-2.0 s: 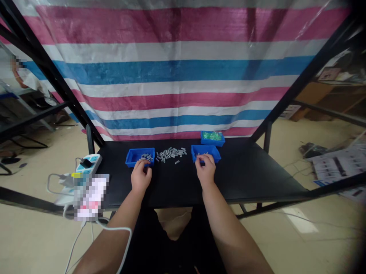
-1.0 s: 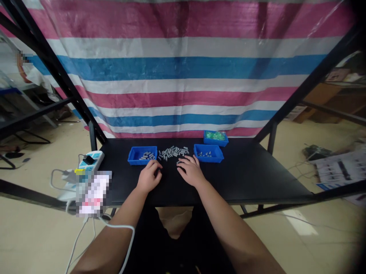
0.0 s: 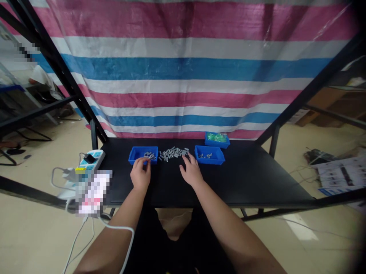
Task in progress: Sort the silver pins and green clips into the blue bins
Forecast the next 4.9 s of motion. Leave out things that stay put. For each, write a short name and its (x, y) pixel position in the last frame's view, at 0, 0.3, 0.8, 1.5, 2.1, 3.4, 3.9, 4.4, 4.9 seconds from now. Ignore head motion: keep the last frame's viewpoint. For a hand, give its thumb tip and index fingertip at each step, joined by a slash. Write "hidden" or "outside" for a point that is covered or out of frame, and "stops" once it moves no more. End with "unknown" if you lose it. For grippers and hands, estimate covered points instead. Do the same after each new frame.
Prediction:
small silver pin: hidden hidden (180, 157) (204, 155) hidden hidden hidden hidden hidden
small silver pin: hidden hidden hidden hidden hidden hidden hidden (175, 159) (166, 169)
left hand: (150, 161)/(150, 161) (148, 161)/(149, 159) (149, 162)/(150, 159) (150, 162)/(151, 159) (149, 165)/(151, 159) (154, 168)/(155, 168) (155, 169)/(156, 169) (156, 170)/(158, 170) (161, 173)/(164, 169)
right hand: (182, 165)/(182, 156) (182, 163)/(181, 155) (182, 161)/(179, 156) (205, 155)/(204, 155) (198, 157)/(197, 157) (202, 156)/(201, 155) (201, 157)/(200, 158) (176, 165)/(174, 157) (172, 174)/(166, 174)

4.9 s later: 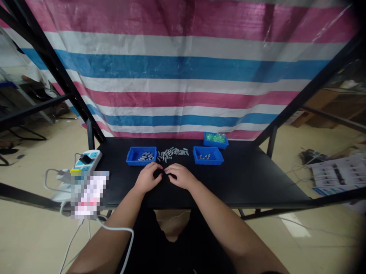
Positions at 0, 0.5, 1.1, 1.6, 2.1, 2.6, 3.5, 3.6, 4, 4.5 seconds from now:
small silver pin: (164, 170) (161, 172) (144, 158) hidden hidden hidden hidden hidden hidden hidden
small silver pin: hidden hidden (176, 163) (180, 164) (186, 157) (202, 156) hidden hidden hidden hidden
small silver pin: hidden hidden hidden hidden hidden hidden hidden hidden (168, 160) (162, 168)
left hand: (160, 174)/(163, 170) (160, 171)/(163, 171) (144, 160)/(144, 158) (155, 169)/(158, 167) (163, 177)/(169, 171) (162, 174)/(167, 172) (160, 173)/(167, 169) (160, 172)/(166, 170) (159, 174)/(164, 174) (160, 170)/(161, 164)
right hand: (170, 175)/(165, 175) (167, 170)/(166, 162) (179, 166)/(174, 165) (181, 164)/(181, 166) (188, 161)/(186, 156) (203, 160)/(203, 155) (171, 173)/(168, 166) (173, 169)/(171, 161) (169, 163)/(167, 159) (165, 168)/(164, 169)

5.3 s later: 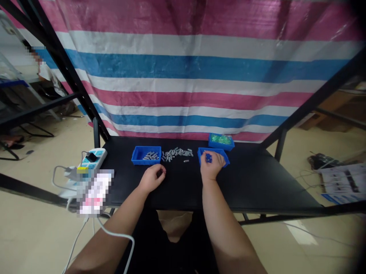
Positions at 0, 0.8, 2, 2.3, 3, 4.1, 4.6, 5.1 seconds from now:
right hand: (205, 154)/(205, 154) (175, 164)/(171, 158) (178, 164)/(178, 165) (178, 164)/(177, 164) (182, 163)/(180, 163) (185, 162)/(185, 156) (186, 161)/(187, 155) (185, 163)/(181, 162)

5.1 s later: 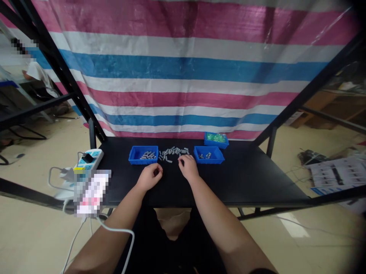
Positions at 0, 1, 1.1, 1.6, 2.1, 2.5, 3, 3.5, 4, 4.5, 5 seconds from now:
small silver pin: hidden (184, 163) (182, 164) (174, 165) (159, 162) (142, 155) hidden hidden hidden hidden hidden
small silver pin: hidden hidden hidden hidden hidden hidden (175, 157) (188, 155) (204, 155) hidden hidden
left hand: (161, 172)/(162, 172) (160, 172)/(161, 172) (160, 172)/(161, 172) (161, 172)/(162, 170) (156, 165)/(156, 163) (145, 159)/(144, 155) (147, 162)/(149, 158) stops
right hand: (181, 161)/(178, 161) (194, 158)/(192, 156) (189, 160)/(186, 159) (177, 167)/(175, 166) (174, 166)/(172, 160) (176, 160)/(176, 152) (177, 161)/(172, 157) (189, 159)/(186, 157) (204, 157)/(203, 154) (178, 164)/(174, 156) (173, 163)/(171, 156)

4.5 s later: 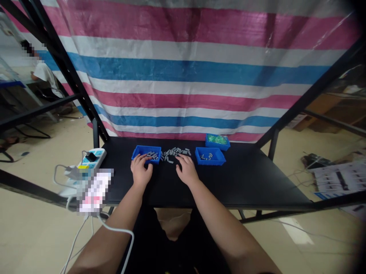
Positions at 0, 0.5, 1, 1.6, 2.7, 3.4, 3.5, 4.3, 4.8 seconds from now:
left hand: (149, 164)/(151, 159) (149, 164)/(151, 159) (148, 164)/(150, 161) (164, 175)/(170, 171) (164, 174)/(167, 174) (163, 174)/(166, 174) (163, 174)/(166, 174) (163, 173)/(167, 172) (167, 172)/(171, 162)
right hand: (179, 165)/(175, 157) (175, 164)/(172, 157) (176, 167)/(172, 164) (171, 172)/(170, 172) (195, 168)/(196, 162) (198, 171)/(195, 172) (197, 171)/(194, 171) (210, 170)/(208, 168) (215, 171)/(214, 171)

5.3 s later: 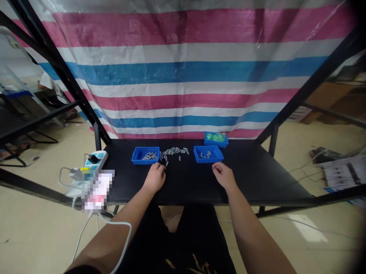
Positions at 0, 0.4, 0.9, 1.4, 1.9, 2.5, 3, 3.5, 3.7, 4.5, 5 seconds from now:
small silver pin: (165, 168) (170, 174) (170, 176) (184, 168) (205, 157) hidden hidden hidden hidden hidden hidden
small silver pin: (167, 163) (167, 163) (167, 163) (167, 163) (167, 165) (170, 172) (149, 158) (150, 158) hidden hidden hidden
left hand: (163, 172)/(167, 170) (168, 176)/(172, 179) (169, 177)/(168, 176) (166, 174)/(170, 168) (167, 174)/(171, 167) (165, 173)/(170, 174) (150, 161)/(151, 159) (149, 162)/(150, 158) (149, 163)/(151, 157) (181, 170)/(183, 159) (179, 170)/(181, 162)
right hand: (213, 168)/(212, 168) (195, 175)/(193, 173) (173, 179)/(170, 177) (185, 170)/(184, 168) (203, 162)/(204, 155) (206, 163)/(206, 163) (204, 164)/(205, 164) stops

